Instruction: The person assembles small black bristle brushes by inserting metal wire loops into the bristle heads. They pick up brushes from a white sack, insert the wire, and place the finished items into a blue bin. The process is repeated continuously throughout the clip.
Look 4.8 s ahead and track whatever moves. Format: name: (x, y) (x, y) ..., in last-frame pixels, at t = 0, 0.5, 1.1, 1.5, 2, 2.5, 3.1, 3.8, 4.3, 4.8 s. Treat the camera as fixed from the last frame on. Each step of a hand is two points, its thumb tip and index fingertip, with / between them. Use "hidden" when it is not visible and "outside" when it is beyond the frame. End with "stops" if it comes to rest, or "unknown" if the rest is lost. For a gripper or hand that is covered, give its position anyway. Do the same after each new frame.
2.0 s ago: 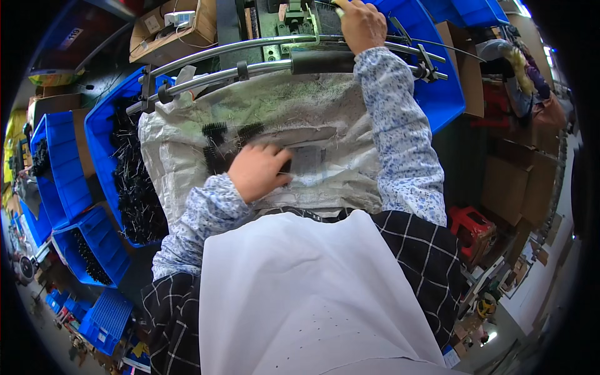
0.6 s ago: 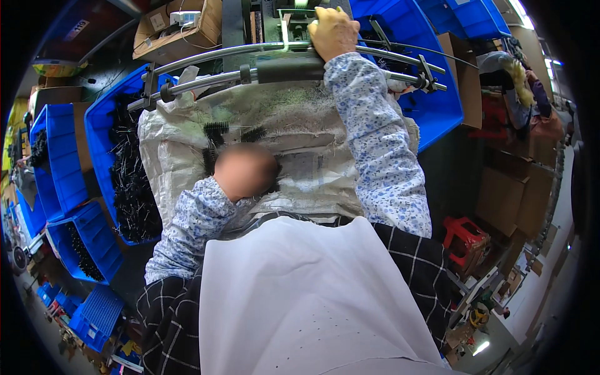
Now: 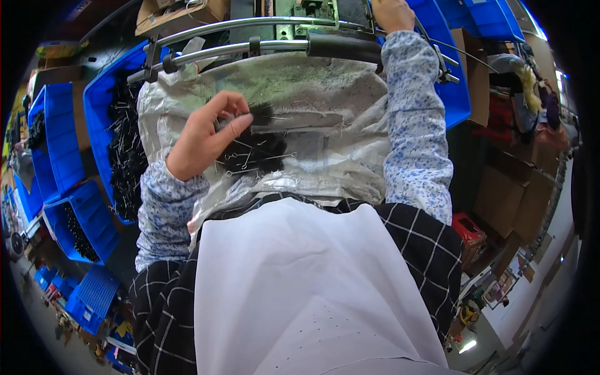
black bristle brush: (260, 113) (283, 93) outside outside outside outside hidden hidden hidden hidden
black bristle brush: hidden hidden hidden hidden (242, 133) (230, 116) (241, 98) (317, 5) outside outside
black bristle brush: hidden hidden hidden hidden hidden hidden hidden (235, 123) (275, 286) (278, 308)
machine slide with black sleeve: (342, 48) (342, 48) (342, 48) (342, 48) (336, 47) (293, 44) (338, 47) stops
left hand: (248, 121)/(244, 111) (269, 94)/(264, 89) (273, 169)/(278, 152) (269, 173)/(268, 156) (245, 144)/(247, 121) (234, 128)/(231, 103) (238, 111)/(236, 86) (226, 102)/(225, 88) (276, 337)/outside (296, 372)/outside
right hand: outside (353, 29)/(346, 16) outside outside (357, 7)/outside outside outside (324, 20)/(325, 4) outside outside

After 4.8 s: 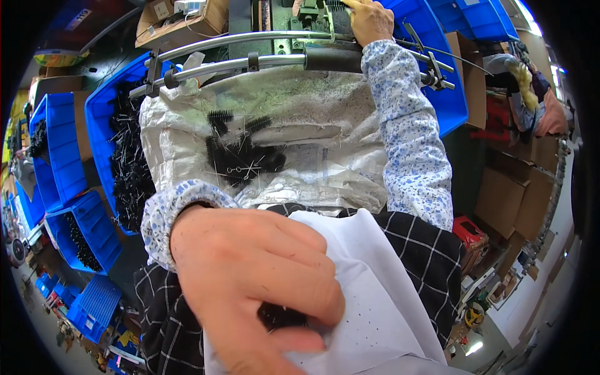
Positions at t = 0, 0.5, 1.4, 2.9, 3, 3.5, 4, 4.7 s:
black bristle brush: (336, 6) (333, 3) (317, 3) hidden hidden hidden hidden hidden
black bristle brush: (281, 316) (279, 323) (223, 170) (294, 44) (335, 6) (335, 4) outside (304, 2)
machine slide with black sleeve: (337, 59) (337, 59) (309, 58) (333, 60) (333, 60) (333, 60) (333, 60) (290, 59)
left hand: (298, 373)/outside (291, 372)/outside (211, 121)/(222, 137) (290, 141)/(285, 117) (272, 138)/(264, 111) (264, 155)/(258, 134) (265, 154)/(258, 133) (251, 139)/(243, 116)
right hand: (349, 8)/(344, 3) (345, 6)/outside (333, 12)/(334, 5) (301, 46)/(284, 54) (329, 17)/(328, 13) (343, 5)/(337, 1) (337, 8)/outside (321, 8)/(322, 7)

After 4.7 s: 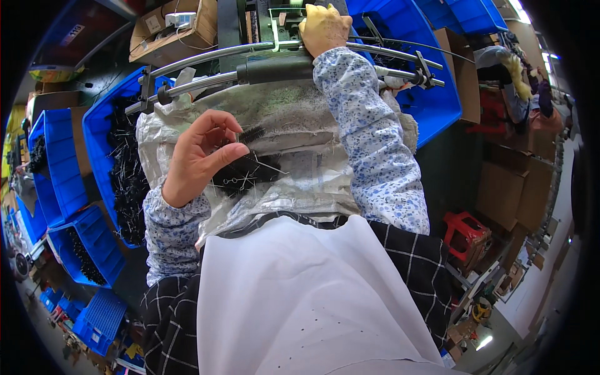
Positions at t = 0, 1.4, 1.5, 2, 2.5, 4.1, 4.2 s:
black bristle brush: (221, 148) (327, 15) (324, 10) (322, 11) (322, 9) hidden hidden
black bristle brush: hidden (217, 130) (216, 129) (217, 128) (208, 117) (305, 25) (328, 15)
machine slide with black sleeve: (280, 69) (327, 68) stops
left hand: (243, 151)/(235, 129) (219, 139)/(213, 116) (217, 138)/(213, 117) (220, 135)/(215, 120) (217, 119)/(208, 108) (259, 103)/(257, 76) (259, 108)/(260, 83)
right hand: (308, 17)/(308, 16) (337, 19)/(335, 12) (334, 14)/(331, 12) (331, 16)/(329, 11) (341, 23)/(346, 11) (315, 47)/(315, 36) (330, 34)/(331, 22)

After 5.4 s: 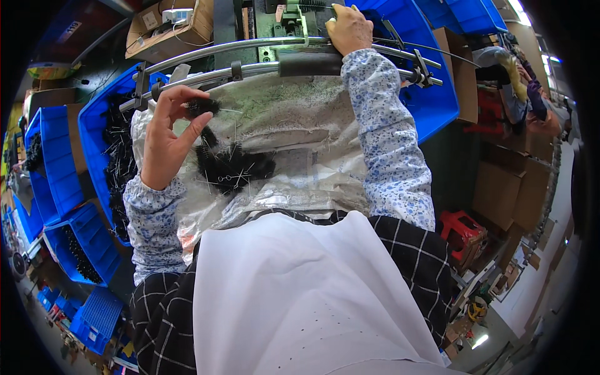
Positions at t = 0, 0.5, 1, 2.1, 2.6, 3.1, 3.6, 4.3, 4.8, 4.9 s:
black bristle brush: (203, 106) (213, 92) (229, 87) (321, 10) (322, 6) (294, 8) hidden hidden hidden hidden
black bristle brush: (208, 137) (208, 137) (208, 137) (208, 138) (188, 107) (201, 99) (224, 100) (324, 8) stops
machine slide with black sleeve: (311, 65) (302, 63) (325, 64) (325, 64) (321, 63) (285, 65) (323, 64) stops
left hand: (208, 114)/(197, 91) (207, 104)/(206, 86) (222, 98)/(221, 79) (198, 146)/(207, 127) (192, 122)/(198, 97) (210, 107)/(208, 85) (223, 113)/(223, 92) (212, 144)/(201, 118) (198, 158)/(193, 142) (194, 157)/(189, 143)
right hand: (333, 19)/(336, 7) (327, 16)/(328, 8) (382, 9)/(382, 7) (332, 11)/(330, 5) (338, 20)/(343, 8) (310, 15)/(312, 10) (358, 8)/(357, 8) (333, 16)/(334, 13) (331, 9)/(332, 7) (332, 10)/(332, 7)

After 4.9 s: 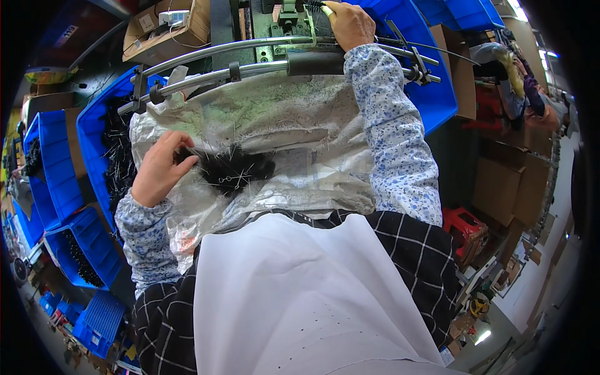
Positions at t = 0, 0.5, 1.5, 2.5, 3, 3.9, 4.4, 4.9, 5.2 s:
black bristle brush: (183, 156) (174, 149) (185, 132) (212, 113) (271, 89) (316, 10) hidden hidden hidden
black bristle brush: hidden hidden hidden hidden hidden (270, 162) (248, 147) (245, 144) (244, 135)
machine slide with black sleeve: (319, 64) (319, 64) (314, 63) (317, 63) (317, 63) (317, 63) (306, 64) (294, 64) (324, 63)
left hand: (193, 160)/(188, 146) (185, 152)/(177, 139) (194, 141)/(184, 124) (204, 123)/(210, 103) (275, 101)/(277, 82) (261, 177)/(277, 167) (249, 154)/(253, 137) (253, 148)/(256, 131) (249, 137)/(251, 122)
right hand: (326, 9)/(326, 6) (324, 8)/(324, 4) (330, 17)/(339, 4) (347, 8)/(348, 8) (305, 79)/(297, 63) (319, 10)/(317, 4) (327, 16)/(330, 6) (317, 15)/(319, 10) (344, 6)/(345, 3)

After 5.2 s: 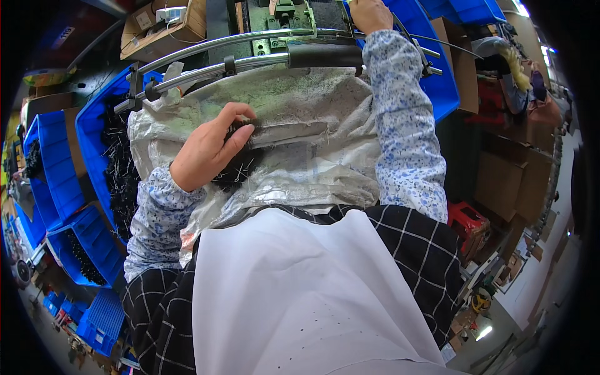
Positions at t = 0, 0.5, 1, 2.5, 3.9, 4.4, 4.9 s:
black bristle brush: (240, 129) (259, 106) (316, 0) hidden hidden hidden hidden
black bristle brush: hidden hidden (226, 127) (224, 109) (315, 2) hidden hidden
black bristle brush: hidden hidden hidden hidden (220, 167) (198, 150) (202, 135)
machine slide with black sleeve: (322, 55) (322, 55) (322, 55) (285, 56) (316, 55) (316, 55) (311, 55)
left hand: (246, 131)/(248, 116) (265, 120)/(261, 91) (238, 133)/(234, 112) (224, 121)/(228, 100) (224, 177)/(226, 160) (196, 161)/(198, 142) (202, 145)/(198, 125)
right hand: outside (292, 76)/(289, 68) (328, 3)/outside (310, 7)/(312, 0) (325, 2)/outside (320, 1)/outside (329, 9)/outside

